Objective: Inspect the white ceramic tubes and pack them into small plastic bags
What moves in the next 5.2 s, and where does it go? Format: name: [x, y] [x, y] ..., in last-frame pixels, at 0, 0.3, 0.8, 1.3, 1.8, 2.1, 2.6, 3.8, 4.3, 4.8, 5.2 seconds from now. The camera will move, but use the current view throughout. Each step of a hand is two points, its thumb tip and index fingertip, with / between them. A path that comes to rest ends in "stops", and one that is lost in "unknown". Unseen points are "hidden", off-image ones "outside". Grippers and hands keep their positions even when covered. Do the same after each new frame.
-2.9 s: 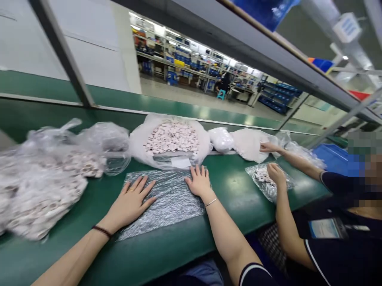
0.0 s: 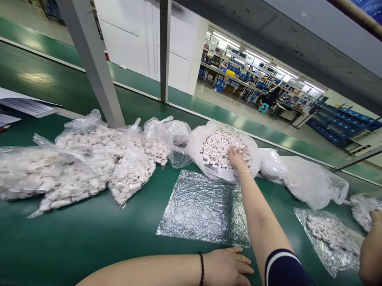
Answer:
right hand: [228, 151]/[231, 147] [221, 149]/[223, 146] [225, 179]/[227, 171] [227, 175]/[226, 175] [233, 162]/[234, 167] [228, 166]/[228, 164] [236, 159]/[235, 157] [231, 162]/[231, 162] [231, 162]/[231, 162] [230, 173]/[230, 168] [231, 168]/[231, 164]

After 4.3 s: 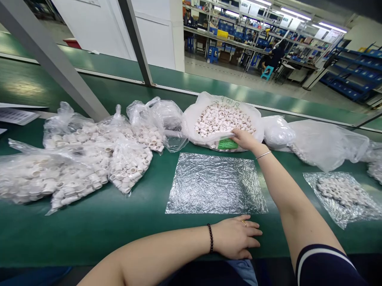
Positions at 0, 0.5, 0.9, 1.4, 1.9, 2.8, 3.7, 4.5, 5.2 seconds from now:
left hand: [253, 262]/[258, 248] [253, 262]/[258, 247] [253, 261]/[259, 247] [254, 261]/[259, 247] [255, 259]/[259, 248] [211, 139]/[210, 136] [210, 134]/[208, 136] stops
right hand: [231, 138]/[231, 139] [231, 150]/[231, 144] [231, 144]/[231, 140] [231, 144]/[232, 141] [236, 139]/[238, 132] [239, 141]/[241, 132] [240, 140]/[246, 131] [241, 140]/[241, 137] [241, 139]/[242, 139]

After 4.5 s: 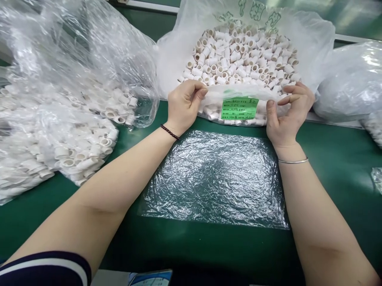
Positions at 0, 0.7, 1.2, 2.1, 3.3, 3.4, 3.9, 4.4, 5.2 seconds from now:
right hand: [272, 103]/[272, 97] [272, 103]/[274, 101] [277, 102]/[278, 95] [282, 102]/[282, 96] [276, 102]/[269, 98] [271, 103]/[269, 97] [259, 107]/[270, 97] stops

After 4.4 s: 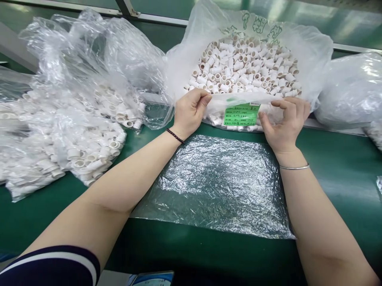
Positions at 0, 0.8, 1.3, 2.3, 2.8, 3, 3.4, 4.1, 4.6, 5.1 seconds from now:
left hand: [211, 96]/[210, 102] [209, 98]/[210, 100] [209, 97]/[209, 100] [209, 97]/[208, 99] [209, 98]/[209, 99] [208, 97]/[209, 99] [208, 98]/[208, 99] [206, 94]/[206, 98] [205, 92]/[206, 96] [223, 116]/[213, 96]

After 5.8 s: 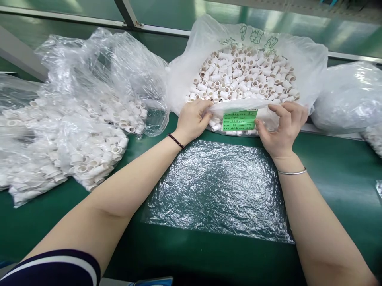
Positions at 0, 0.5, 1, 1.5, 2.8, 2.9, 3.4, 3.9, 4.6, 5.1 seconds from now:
left hand: [209, 113]/[214, 110] [213, 119]/[227, 110] [226, 112]/[218, 120] [227, 121]/[224, 122] [224, 126]/[225, 118] [223, 126]/[225, 118] [221, 126]/[224, 119] [221, 126]/[224, 118] stops

